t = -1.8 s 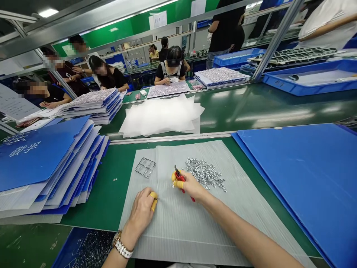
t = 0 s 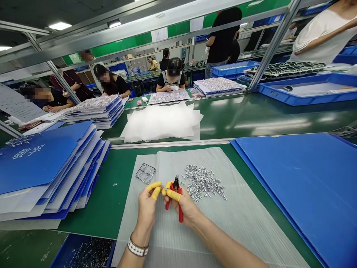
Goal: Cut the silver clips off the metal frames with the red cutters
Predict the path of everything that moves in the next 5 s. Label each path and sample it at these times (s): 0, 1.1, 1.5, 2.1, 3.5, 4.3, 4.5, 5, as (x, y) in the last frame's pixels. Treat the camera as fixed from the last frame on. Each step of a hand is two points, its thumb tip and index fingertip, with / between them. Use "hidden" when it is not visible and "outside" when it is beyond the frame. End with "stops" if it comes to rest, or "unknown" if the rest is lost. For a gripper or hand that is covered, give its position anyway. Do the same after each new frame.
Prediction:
red cutters: (176, 189) (173, 187) (173, 189) (171, 186) (175, 192) (177, 189) (179, 189) (185, 188)
small silver clip: (162, 189) (165, 188) (164, 189) (163, 186) (167, 192) (169, 192) (170, 193) (171, 190)
left hand: (159, 186)/(158, 183) (164, 189)/(164, 189) (163, 188)/(161, 186) (162, 185)/(160, 183) (166, 191)/(165, 190) (169, 191)/(168, 191) (171, 191)/(170, 192) (170, 190)/(168, 189)
right hand: (167, 190)/(168, 188) (164, 191)/(166, 190) (164, 191)/(167, 191) (163, 187)/(165, 187) (167, 194)/(169, 194) (172, 196)/(171, 192) (173, 196)/(173, 193) (187, 191)/(185, 192)

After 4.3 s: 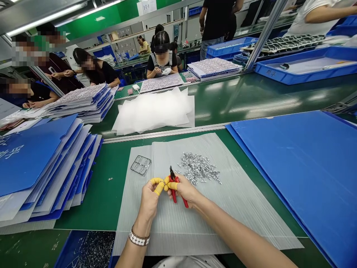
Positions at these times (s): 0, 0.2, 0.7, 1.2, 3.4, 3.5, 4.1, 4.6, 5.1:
red cutters: (173, 179) (174, 179) (181, 177) (179, 185) hidden (180, 201) (162, 174) (162, 185) (143, 211)
metal frame with clips: (141, 165) (141, 165) (141, 165) (141, 165) (141, 165) (141, 165) (142, 165) (141, 178) (142, 188)
left hand: (164, 181)/(163, 181) (167, 182)/(165, 182) (165, 181)/(164, 180) (167, 186)/(166, 183) (134, 177)/(138, 172) (127, 176)/(131, 171) (132, 164)/(134, 162) (131, 177)/(131, 175) (132, 178)/(132, 168)
right hand: (168, 186)/(166, 182) (169, 186)/(168, 184) (182, 180)/(181, 181) (185, 187)/(181, 185) unknown

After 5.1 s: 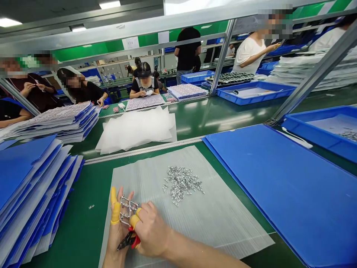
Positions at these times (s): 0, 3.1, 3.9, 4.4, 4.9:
red cutters: (129, 238) hidden (143, 212) (142, 213) (145, 206)
metal frame with clips: (128, 211) (125, 215) (136, 211) stops
left hand: (117, 200)/(117, 188) (114, 207)/(123, 194) (122, 203)/(135, 192) stops

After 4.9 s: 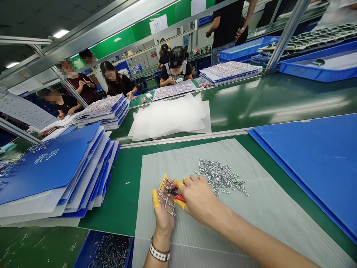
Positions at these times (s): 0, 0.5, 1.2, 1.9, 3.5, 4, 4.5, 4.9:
red cutters: (177, 194) (178, 189) (178, 189) (182, 192) (182, 193) (177, 189) (171, 184) (171, 194)
metal frame with clips: (168, 196) (169, 196) (169, 196) (167, 194) (164, 191) (164, 198) (163, 205) (162, 197)
left hand: (154, 188)/(167, 179) (155, 187)/(169, 178) (157, 188)/(170, 179) (152, 184)/(166, 176) (152, 187)/(152, 174) (151, 187)/(160, 181) (154, 187)/(168, 184) (147, 183)/(162, 176)
right hand: (176, 198)/(181, 190) (178, 191)/(183, 186) (179, 190)/(183, 187) (183, 195)/(188, 190) (174, 197)/(177, 197) unknown

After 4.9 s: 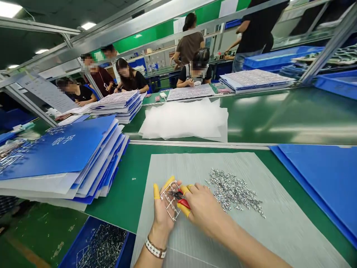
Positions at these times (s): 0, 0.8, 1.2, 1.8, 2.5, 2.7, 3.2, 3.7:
right hand: (182, 200)/(184, 197) (180, 207)/(184, 202) (184, 205)/(189, 202) (184, 196)/(190, 193) (191, 202)/(196, 199) stops

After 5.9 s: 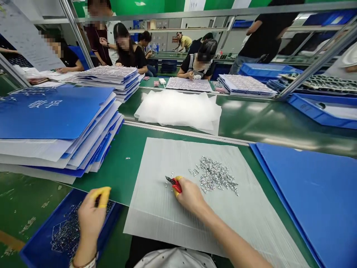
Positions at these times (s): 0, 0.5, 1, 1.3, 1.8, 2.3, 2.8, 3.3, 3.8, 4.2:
red cutters: (175, 185) (173, 186) (198, 182) (210, 180) (197, 179) (197, 176) (202, 176) (203, 174) (208, 186) (208, 187)
small silver clip: hidden hidden (166, 182) (173, 181) (185, 178) (184, 176) (191, 176) (194, 180) (195, 181) (196, 184)
left hand: (107, 193)/(104, 190) (155, 185)/(157, 187) (167, 181)/(168, 182) (170, 180)/(170, 179) (185, 179)/(180, 176) (185, 177)/(181, 175) (191, 176)/(187, 175) (195, 181)/(193, 180) (194, 182)/(192, 181) (193, 184)/(194, 184)
right hand: (179, 188)/(177, 187) (178, 190)/(176, 186) (194, 184)/(192, 181) (203, 181)/(202, 179) (189, 177)/(188, 174) (189, 174)/(187, 172) (193, 174)/(192, 172) (196, 176)/(195, 174) (211, 188)/(208, 184) (214, 190)/(209, 185)

